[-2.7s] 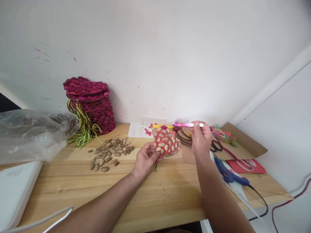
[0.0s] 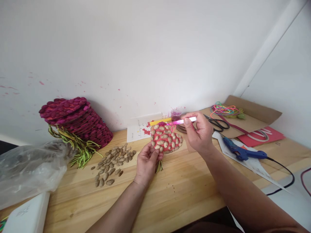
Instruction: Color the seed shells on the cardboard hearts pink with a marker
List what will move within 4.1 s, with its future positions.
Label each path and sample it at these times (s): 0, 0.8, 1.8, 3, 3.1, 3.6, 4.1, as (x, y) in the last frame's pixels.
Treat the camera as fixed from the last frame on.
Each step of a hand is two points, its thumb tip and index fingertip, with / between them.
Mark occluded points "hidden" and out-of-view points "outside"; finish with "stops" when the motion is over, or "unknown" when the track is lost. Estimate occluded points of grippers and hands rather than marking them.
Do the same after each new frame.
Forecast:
white and pink brush marker: (180, 122) (177, 122) (176, 124) (174, 125) (173, 125) stops
right hand: (185, 119)/(183, 119) (182, 120)/(180, 121) (178, 122)/(177, 123) (175, 126)/(173, 127) stops

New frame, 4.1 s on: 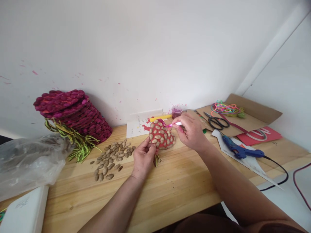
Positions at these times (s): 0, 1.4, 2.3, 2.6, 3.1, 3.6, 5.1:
white and pink brush marker: (173, 125) (175, 122) (177, 122) (177, 122) (177, 123) (179, 121) (181, 119)
right hand: (175, 125)/(173, 126) (178, 121)/(177, 122) (179, 121)/(178, 121) (179, 121)/(178, 121) (179, 121)/(178, 122) (181, 119)/(180, 120) (185, 115)/(183, 117)

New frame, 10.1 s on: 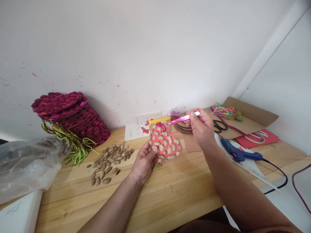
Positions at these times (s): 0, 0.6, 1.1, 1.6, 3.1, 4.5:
white and pink brush marker: (183, 118) (182, 119) (183, 119) (183, 120) (184, 118) (198, 112)
left hand: (161, 147)/(159, 141) (163, 149)/(160, 141) (164, 149)/(161, 140) (164, 149)/(161, 141) (163, 148)/(156, 142) (167, 156)/(161, 152)
right hand: (191, 113)/(188, 115) (189, 114)/(186, 116) (190, 113)/(187, 116) (190, 114)/(187, 117) (190, 114)/(188, 116) (202, 105)/(200, 110)

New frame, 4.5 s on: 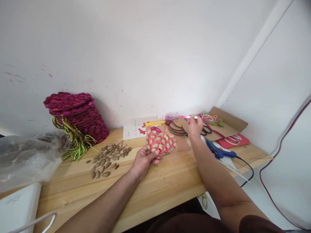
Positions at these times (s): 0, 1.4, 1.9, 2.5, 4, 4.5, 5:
cardboard heart covered with seed shells: (161, 141) (153, 138) stops
white and pink brush marker: (188, 117) (174, 112) (161, 129) (159, 131) (161, 130) stops
left hand: (162, 151)/(157, 149) (156, 145)/(151, 145) (157, 144)/(153, 146) (156, 145)/(153, 147) stops
right hand: (191, 111)/(189, 116) (176, 109)/(176, 111) (163, 128)/(160, 126) (161, 132)/(158, 129) (162, 131)/(159, 129) stops

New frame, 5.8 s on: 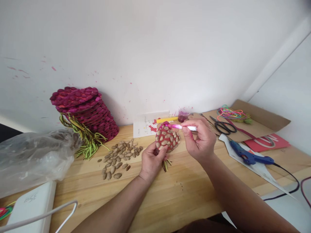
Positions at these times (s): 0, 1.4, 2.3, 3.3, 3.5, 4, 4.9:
white and pink brush marker: (181, 127) (180, 128) (176, 130) (175, 130) (177, 129) stops
right hand: (184, 128)/(181, 127) (181, 130)/(179, 128) (178, 131)/(176, 129) (177, 131)/(175, 130) (179, 130)/(176, 128) (180, 129)/(177, 128) (181, 127)/(179, 125)

